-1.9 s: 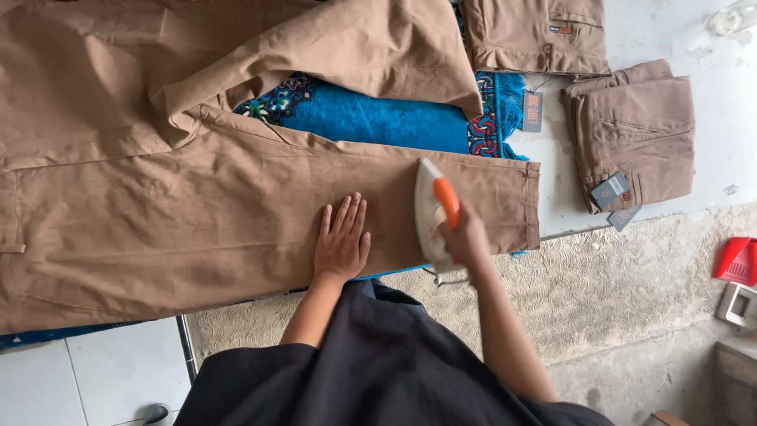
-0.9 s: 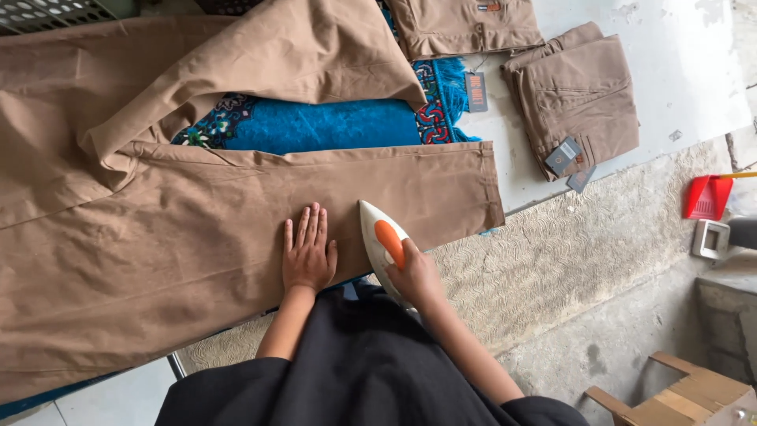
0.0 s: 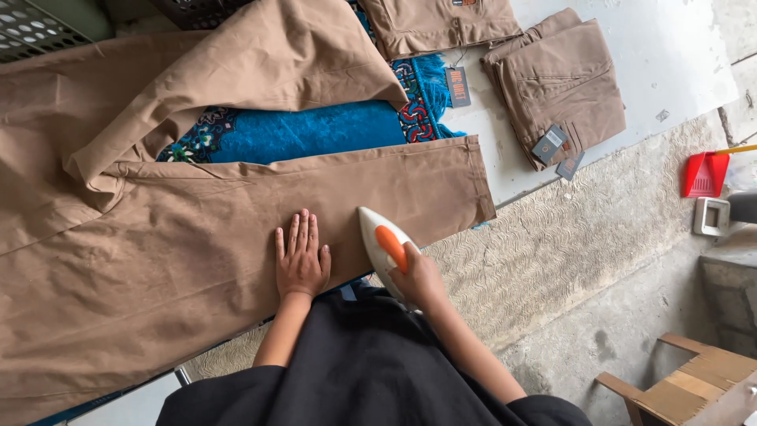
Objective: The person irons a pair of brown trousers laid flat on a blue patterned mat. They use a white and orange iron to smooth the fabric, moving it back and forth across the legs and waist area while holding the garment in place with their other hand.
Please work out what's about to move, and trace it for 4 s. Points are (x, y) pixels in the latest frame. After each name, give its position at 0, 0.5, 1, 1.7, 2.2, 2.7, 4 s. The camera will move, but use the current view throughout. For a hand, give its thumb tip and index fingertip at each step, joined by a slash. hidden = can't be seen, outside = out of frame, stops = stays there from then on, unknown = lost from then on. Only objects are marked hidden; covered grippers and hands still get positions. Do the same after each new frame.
white and orange iron: (388, 251) (461, 224) (442, 235) (432, 238) (439, 233) (462, 208) (380, 206)
right hand: (391, 274)/(402, 253) (466, 231)/(473, 220) (455, 226)/(458, 231) (447, 227)/(451, 237) (456, 221)/(459, 228) (466, 208)/(472, 199) (386, 220)/(391, 204)

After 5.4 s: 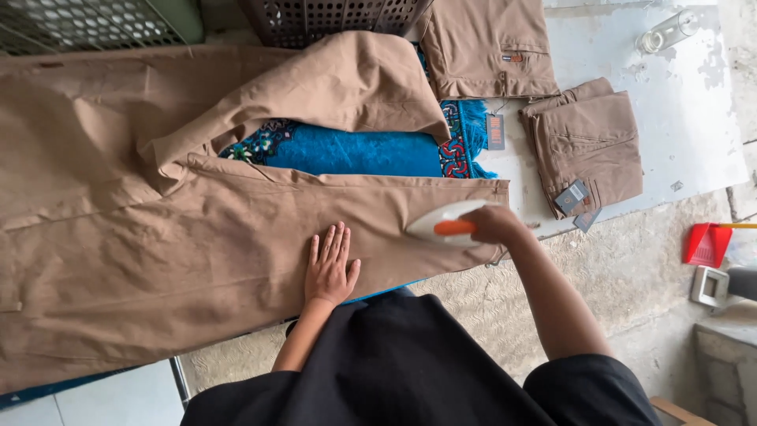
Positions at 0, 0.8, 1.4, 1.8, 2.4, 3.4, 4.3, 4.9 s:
white and orange iron: (452, 226) (467, 209) (565, 214) (518, 213) (473, 198) (492, 210) (447, 212) (487, 211)
unfolded brown trousers: (175, 195) (175, 195) (222, 207) (231, 209) (239, 210) (233, 208) (223, 202) (225, 201)
left hand: (358, 262)/(348, 230) (373, 279)/(352, 260) (502, 263)/(501, 260) (502, 282)/(488, 273) (488, 260)/(485, 263) (429, 271)/(431, 273) (435, 274)/(432, 277) (470, 264)/(465, 266)
right hand: (468, 236)/(456, 219) (487, 209)/(478, 198) (580, 225)/(579, 212) (531, 228)/(530, 207) (484, 205)/(473, 185) (510, 218)/(497, 199) (464, 210)/(454, 196) (506, 216)/(495, 200)

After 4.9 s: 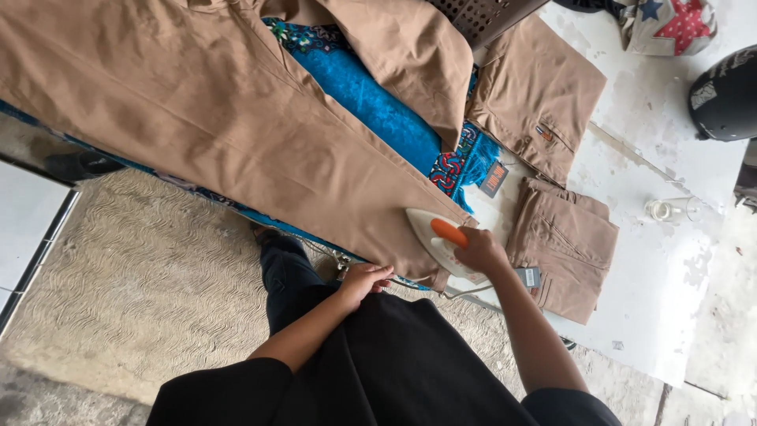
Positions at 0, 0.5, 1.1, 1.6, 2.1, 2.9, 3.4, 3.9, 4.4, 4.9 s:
white and orange iron: (441, 238) (426, 240) (437, 220) (434, 199) (427, 212) (323, 186) (328, 162) (287, 104) (288, 158) (283, 161)
unfolded brown trousers: (231, 65) (231, 66) (243, 86) (225, 61) (230, 52) stops
left hand: (395, 266)/(390, 271) (431, 285)/(427, 286) (435, 302)/(431, 299) (343, 266)/(335, 249) (321, 258)/(316, 228) (246, 183)/(247, 150) (228, 170)/(226, 127) (167, 129)/(158, 93) (209, 119)/(222, 94) (135, 143)/(97, 115)
right hand: (454, 251)/(454, 233) (439, 252)/(440, 231) (447, 230)/(453, 210) (440, 204)/(445, 187) (434, 222)/(438, 204) (332, 197)/(338, 182) (332, 170)/(342, 155) (286, 113)/(303, 98) (295, 166)/(308, 156) (295, 172)/(301, 159)

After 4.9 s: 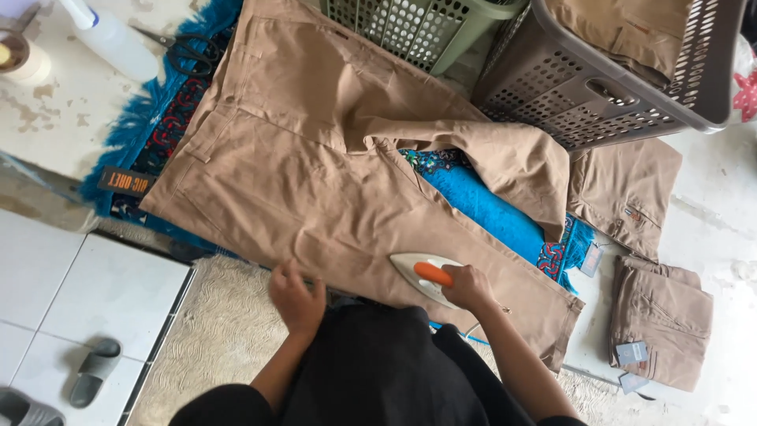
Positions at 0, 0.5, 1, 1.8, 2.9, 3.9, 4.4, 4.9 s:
white and orange iron: (428, 277) (407, 262) (399, 256) (374, 250) (433, 260) (431, 266) (426, 255) (429, 233)
left hand: (320, 277)/(293, 259) (304, 263)/(296, 264) (279, 246)/(276, 241) (241, 239)/(217, 234) (306, 238)/(275, 224) (408, 208)/(432, 187) (411, 209)/(426, 199) (426, 191)/(425, 175)
right hand: (443, 288)/(441, 273) (423, 270)/(417, 255) (412, 262)/(407, 247) (390, 255)/(388, 245) (440, 270)/(441, 252) (445, 275)/(443, 265) (439, 267)/(439, 263) (437, 245)/(443, 240)

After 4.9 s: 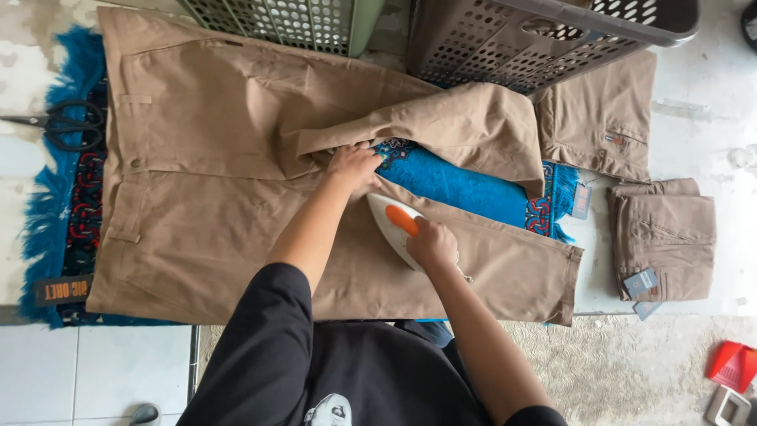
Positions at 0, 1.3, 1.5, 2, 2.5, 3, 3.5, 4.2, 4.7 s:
white and orange iron: (399, 227) (349, 240) (343, 253) (337, 258) (356, 253) (345, 267) (346, 277) (367, 268) (368, 291)
left hand: (383, 184)/(377, 166) (310, 292)/(279, 258) (296, 302)/(280, 276) (277, 307)/(274, 308) (257, 296)/(267, 280) (249, 296)/(243, 295) (246, 298)/(236, 295) (329, 339)/(331, 323) (256, 303)/(250, 314)
right hand: (410, 239)/(415, 229) (363, 246)/(360, 229) (360, 259)/(358, 245) (356, 260)/(351, 248) (364, 261)/(364, 242) (360, 271)/(352, 256) (363, 281)/(358, 265) (384, 274)/(379, 257) (387, 295)/(383, 281)

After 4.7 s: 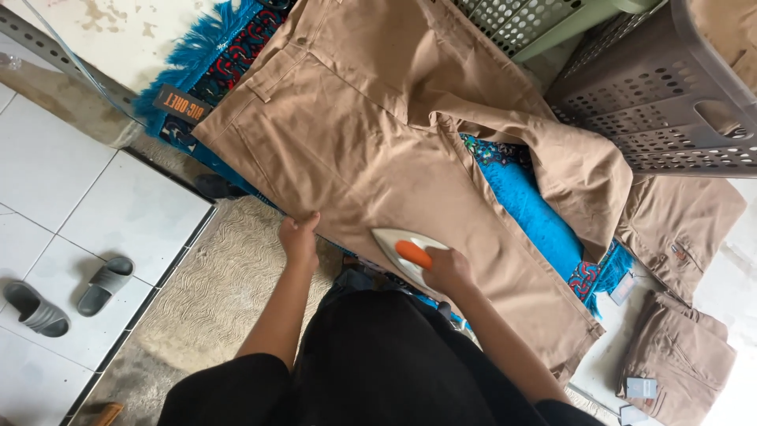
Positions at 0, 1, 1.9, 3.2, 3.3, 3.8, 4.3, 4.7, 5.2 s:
white and orange iron: (410, 258) (403, 209) (485, 300) (477, 296) (505, 316) (406, 256) (393, 249) (396, 243) (396, 226)
unfolded brown trousers: (414, 140) (412, 134) (422, 159) (422, 159) (422, 159) (420, 150) (413, 138) stops
left hand: (318, 212)/(304, 220) (350, 240)/(346, 249) (451, 336)/(435, 313) (417, 324)/(417, 320) (404, 312)/(405, 316) (336, 236)/(329, 239) (316, 216)/(311, 220) (323, 220)/(315, 226) (314, 215)/(315, 224)
right hand: (427, 270)/(427, 257) (415, 217)/(416, 207) (502, 316)/(498, 301) (490, 310)/(488, 286) (517, 331)/(514, 308) (421, 265)/(419, 250) (407, 259)/(405, 245) (409, 250)/(410, 236) (405, 236)/(410, 218)

